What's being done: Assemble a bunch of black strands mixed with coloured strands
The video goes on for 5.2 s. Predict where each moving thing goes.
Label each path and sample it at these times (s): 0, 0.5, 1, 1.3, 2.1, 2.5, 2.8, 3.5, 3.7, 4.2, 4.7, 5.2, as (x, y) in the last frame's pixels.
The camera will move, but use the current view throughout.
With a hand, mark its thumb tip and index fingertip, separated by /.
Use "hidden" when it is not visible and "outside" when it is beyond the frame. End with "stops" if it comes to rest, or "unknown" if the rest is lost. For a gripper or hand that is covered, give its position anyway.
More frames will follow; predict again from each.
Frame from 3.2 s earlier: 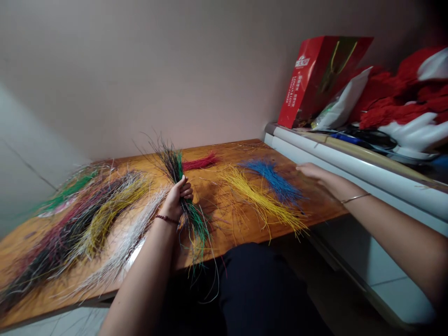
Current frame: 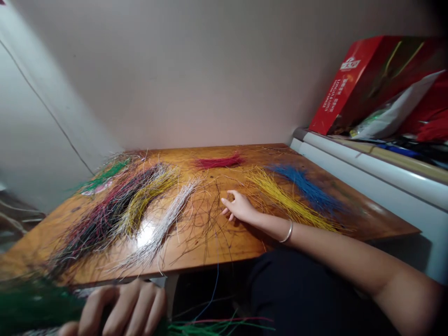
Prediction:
bunch of black and green mixed strands: (115, 315) (125, 289) outside hidden hidden (175, 330) (233, 200) stops
single blue strand: (216, 285) (216, 285) (216, 285) (216, 285) (315, 280) hidden hidden hidden hidden hidden hidden hidden
left hand: (60, 331)/outside (104, 288)/(128, 305) unknown
right hand: (223, 197)/(226, 191) (309, 283)/(296, 303) outside/(422, 333) (424, 311)/(417, 333) (335, 226)/(329, 243) (302, 168)/(310, 174) (260, 158)/(249, 165) (241, 176)/(239, 182) stops

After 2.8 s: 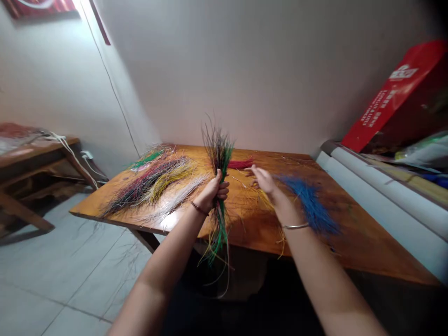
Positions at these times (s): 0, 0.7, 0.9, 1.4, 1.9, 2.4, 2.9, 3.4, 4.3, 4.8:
bunch of black and green mixed strands: (220, 194) (227, 198) stops
left hand: (224, 173)/(222, 185) (238, 182)/(234, 189) (236, 179)/(234, 187) (236, 179)/(231, 188) (235, 180)/(231, 188) (236, 180)/(232, 188) (237, 181)/(232, 188) stops
right hand: (255, 166)/(248, 171) (236, 178)/(236, 183) (237, 177)/(237, 181) (237, 177)/(237, 182) (238, 178)/(238, 180) (236, 178)/(237, 181) (240, 176)/(241, 179) (236, 179)/(236, 182) (239, 176)/(240, 177) (240, 176)/(241, 179)

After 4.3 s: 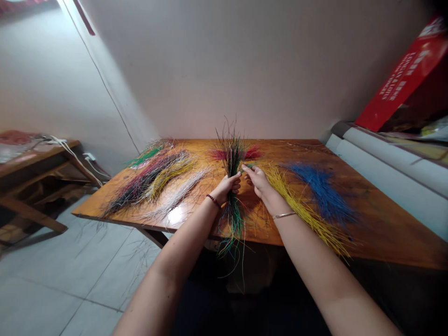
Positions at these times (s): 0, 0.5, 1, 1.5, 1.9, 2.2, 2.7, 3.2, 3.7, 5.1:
right hand: (242, 166)/(243, 167) (243, 166)/(245, 170) (244, 167)/(246, 171) (246, 167)/(246, 168) (247, 166)/(246, 165) (246, 166)/(246, 164) (254, 162)/(253, 159) (256, 160)/(259, 155) (261, 158)/(263, 155) (248, 164)/(248, 166)

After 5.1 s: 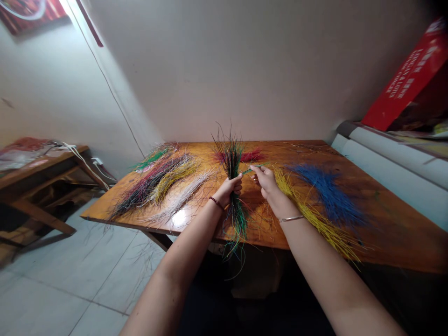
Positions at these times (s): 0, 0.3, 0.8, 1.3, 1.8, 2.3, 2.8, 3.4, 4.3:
right hand: (251, 166)/(252, 168) (252, 166)/(252, 166) (250, 166)/(251, 169) (252, 167)/(254, 165) (250, 166)/(252, 168) (251, 167)/(254, 167) (251, 166)/(256, 167) (247, 167)/(250, 168) (246, 171)/(247, 182)

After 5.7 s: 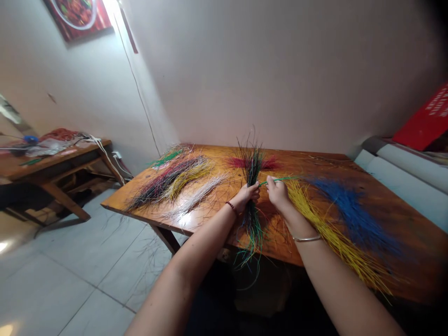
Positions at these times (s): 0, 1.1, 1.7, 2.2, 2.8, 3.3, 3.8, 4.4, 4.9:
bunch of black and green mixed strands: (251, 198) (252, 199) (250, 197) (249, 195) (248, 196) (241, 190) (241, 190) (243, 192) (245, 193)
small bunch of green strands: (273, 181) (279, 180) (273, 173) (277, 167) outside (349, 145) (316, 155) (318, 159) (318, 159)
left hand: (262, 182)/(254, 191) (264, 184)/(256, 191) (260, 181)/(255, 190) (260, 180)/(255, 188) (259, 178)/(252, 188) (248, 174)/(243, 183) (247, 175)/(241, 184) (252, 176)/(246, 184) (257, 181)/(251, 188)

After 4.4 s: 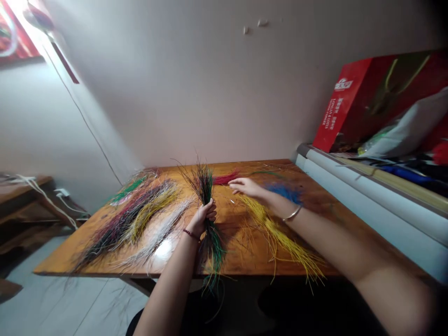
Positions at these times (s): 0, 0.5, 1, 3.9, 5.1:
left hand: (214, 199)/(211, 207) (218, 204)/(216, 211) (220, 203)/(224, 206) (220, 200)/(214, 208) (217, 202)/(215, 209)
right hand: (230, 184)/(227, 183) (223, 193)/(223, 192) (225, 211)/(224, 211) (330, 182)/(337, 184) (270, 174)/(269, 174)

